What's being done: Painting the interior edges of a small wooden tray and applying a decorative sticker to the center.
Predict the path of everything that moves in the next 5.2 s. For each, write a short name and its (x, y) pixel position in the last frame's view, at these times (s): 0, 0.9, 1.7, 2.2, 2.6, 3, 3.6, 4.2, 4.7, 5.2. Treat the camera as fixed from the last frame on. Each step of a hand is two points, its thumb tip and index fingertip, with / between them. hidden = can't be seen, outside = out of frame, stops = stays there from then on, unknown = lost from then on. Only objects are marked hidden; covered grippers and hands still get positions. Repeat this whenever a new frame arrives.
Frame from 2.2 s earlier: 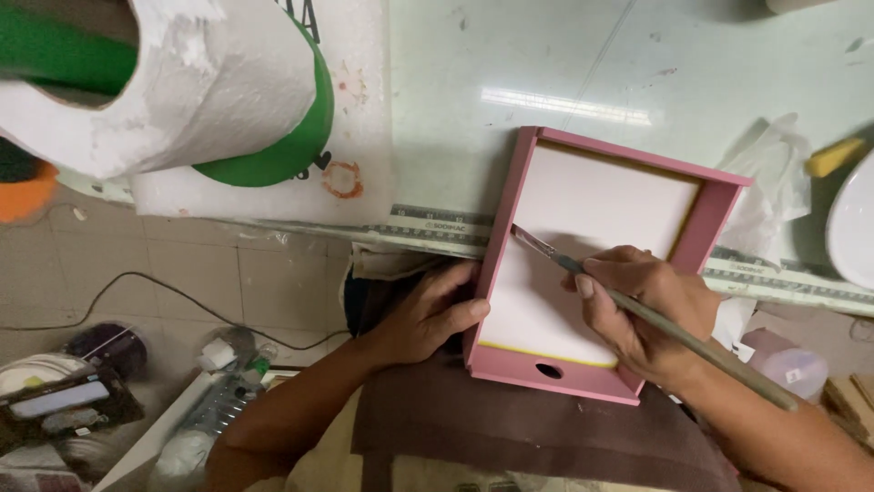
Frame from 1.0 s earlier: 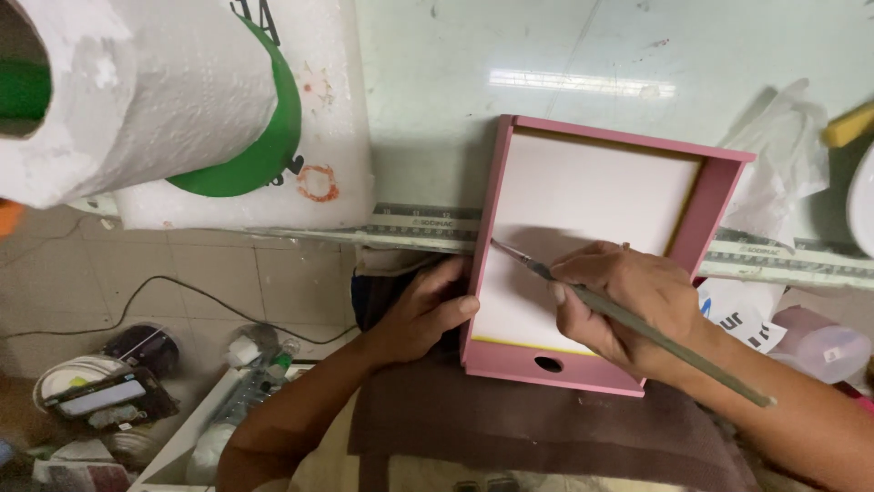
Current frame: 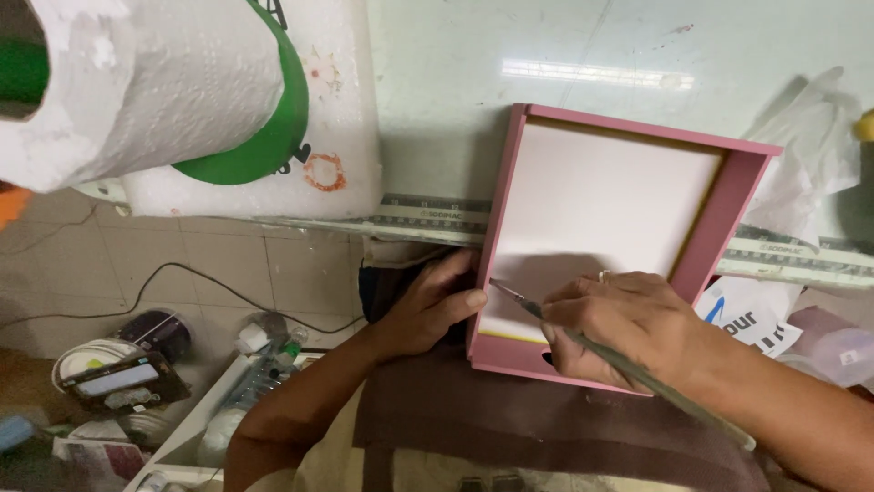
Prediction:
pink wooden tray: (604, 243) (600, 238) (587, 234) (584, 237) (585, 236) (586, 235) (590, 236) (592, 240) (594, 245) (610, 261)
long-handled paintbrush: (615, 359) (613, 373) (600, 399) (594, 393) (586, 403) (587, 413) (593, 397) (601, 394) (644, 362) (854, 324)
left hand: (488, 291)/(506, 264) (482, 292)/(504, 259) (479, 292)/(505, 256) (478, 294)/(504, 266) (479, 292)/(504, 264) (479, 294)/(504, 264) (480, 295)/(501, 269) (480, 296)/(504, 260) (479, 295)/(503, 263) (492, 334)/(513, 268)
right hand: (543, 322)/(541, 331) (551, 335)/(553, 326) (530, 374)/(533, 366) (522, 367)/(527, 360) (522, 370)/(522, 365) (533, 388)/(522, 368) (531, 360)/(534, 350) (541, 348)/(541, 350) (597, 336)/(593, 324) (872, 409)/(807, 334)

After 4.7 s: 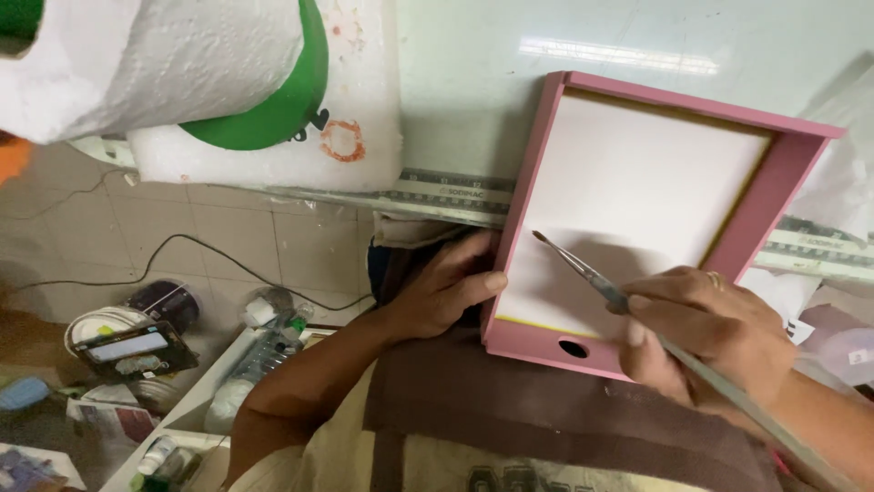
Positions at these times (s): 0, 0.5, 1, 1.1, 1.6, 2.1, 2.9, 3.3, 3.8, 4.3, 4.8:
pink wooden tray: (634, 225) (634, 234) (627, 233) (627, 241) stops
long-handled paintbrush: (675, 351) outside outside outside (755, 205) (761, 198) (728, 227) (714, 243) (706, 258) (703, 263) outside
off-white cloth rag: (410, 234) (410, 234) (410, 234) (410, 234) (410, 234) (395, 228) (426, 234) (410, 224) (405, 226) (415, 227) (431, 229)
left hand: (501, 275)/(526, 243) (513, 316)/(537, 249) (497, 345)/(525, 276) (500, 360)/(528, 284) (487, 370)/(521, 310) (451, 248)/(456, 226) (419, 256)/(423, 223) (423, 249)/(416, 247) (424, 258)/(429, 241) (426, 244)/(415, 249) (429, 248)/(419, 258)
right hand: (626, 323)/(620, 310) outside/(849, 330) outside/(850, 331) outside/(861, 335) (675, 190)/(675, 169) (681, 182)/(682, 167) (655, 213)/(664, 215) (634, 231)/(634, 227) (634, 250)/(633, 247) (629, 251)/(632, 247) outside

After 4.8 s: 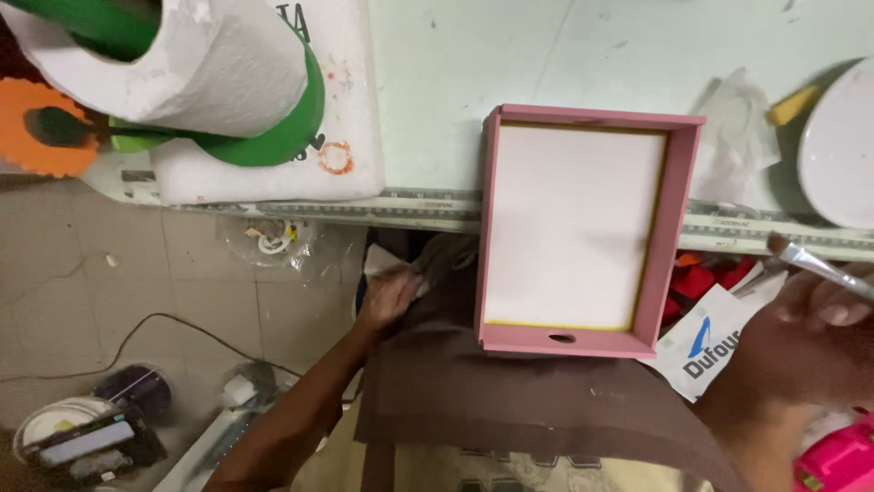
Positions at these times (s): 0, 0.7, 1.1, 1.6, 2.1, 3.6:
pink wooden tray: (580, 230) (580, 230) (580, 230) (582, 235) (576, 222) (562, 219)
long-handled paintbrush: (847, 282) (798, 398) (729, 383) (688, 402) (661, 371) (760, 398)
off-white cloth rag: (417, 262) (445, 326) (454, 312) (438, 298) hidden hidden
left hand: (416, 278)/(408, 290) (435, 354)/(432, 362) (460, 331)/(450, 320) (436, 300)/(419, 264) (515, 321)/(515, 269) (497, 323)/(500, 261)
right hand: (865, 317)/(839, 328) (774, 386)/(774, 384) (672, 394)/(694, 358) (609, 389)/(650, 383) (614, 360)/(620, 368) (741, 410)/(785, 393)

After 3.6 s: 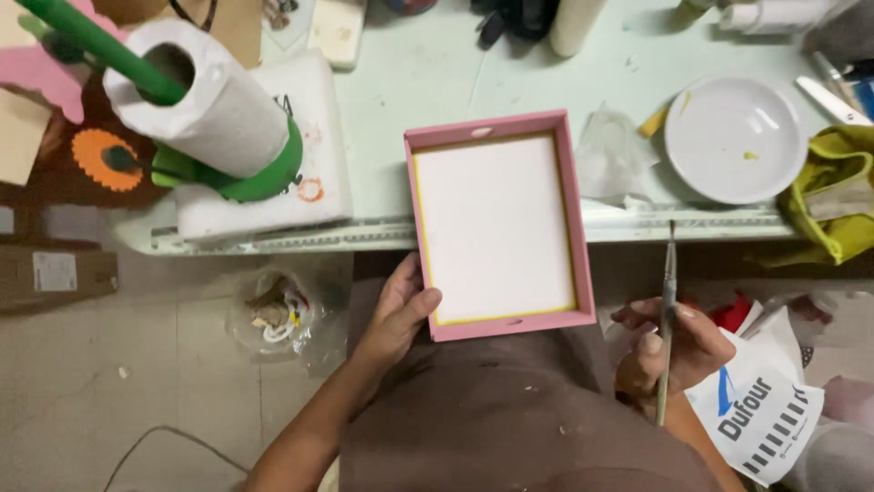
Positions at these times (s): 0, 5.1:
pink wooden tray: (497, 225) (504, 203)
black lettering sticker: (294, 144) (278, 159)
left hand: (436, 292)/(441, 253) (268, 158)/(238, 109)

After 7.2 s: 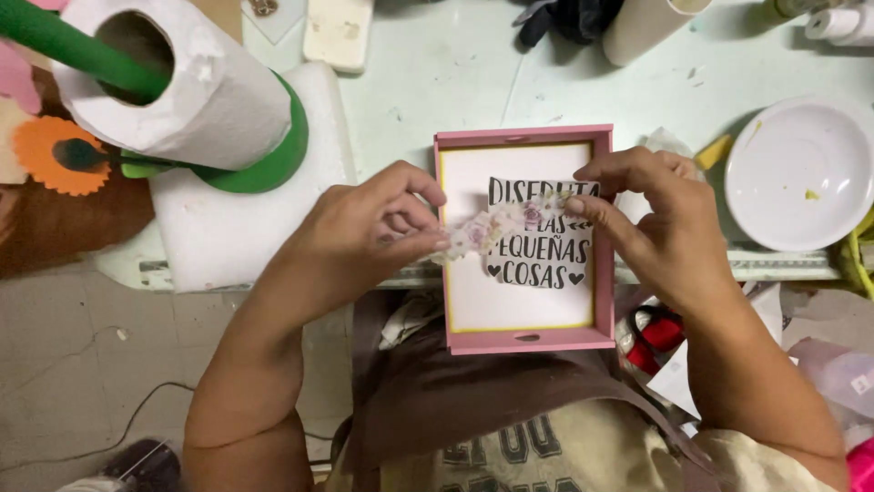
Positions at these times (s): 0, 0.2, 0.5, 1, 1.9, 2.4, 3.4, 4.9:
black lettering sticker: (538, 232) (519, 237) stops
short floral sticker: (541, 213) (525, 219) (516, 220) (531, 215) (519, 221) (521, 221) (508, 169) (501, 168)
long floral sticker: (472, 235) (435, 191) (425, 172) (537, 164) (513, 154) (515, 140) (432, 103) (417, 106)
left hand: (440, 248)/(441, 215) (407, 211)/(402, 209) (433, 230)/(429, 210) (500, 213)/(507, 217) (482, 201)/(501, 205) (492, 200)/(501, 191) (442, 182)/(449, 138) (429, 185)/(436, 138)
right hand: (569, 211)/(585, 179) (554, 213)/(555, 194) (542, 210)/(547, 201) (539, 203)/(542, 201) (543, 210)/(549, 186) (546, 219)/(553, 192) (528, 167)/(544, 161) (505, 163)/(515, 161)

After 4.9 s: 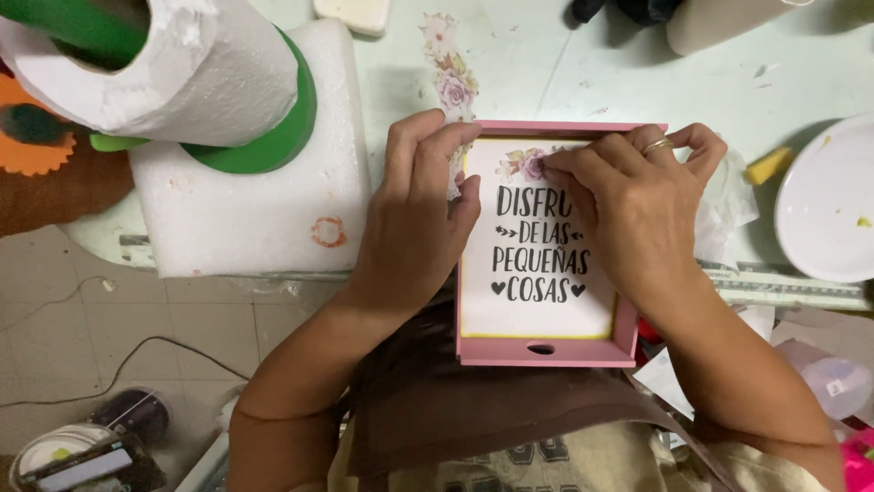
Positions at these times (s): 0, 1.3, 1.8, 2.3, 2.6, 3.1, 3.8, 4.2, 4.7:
long floral sticker: (452, 85) (572, 281) (535, 313) (534, 303) (535, 301) (542, 305) stops
left hand: (456, 179)/(472, 127) (515, 277)/(514, 247) (478, 313)/(506, 293) (475, 305)/(496, 291) (468, 297)/(501, 288) (494, 262)/(514, 263) (496, 477)/(460, 487) (544, 241)/(528, 173) (553, 233)/(526, 158)
right hand: (544, 160)/(555, 158) (625, 284)/(623, 273) (583, 319)/(594, 324) (574, 306)/(597, 314) (571, 308)/(592, 297) (575, 305)/(603, 296) (693, 488)/(699, 485) (595, 248)/(607, 170) (573, 239)/(591, 166)

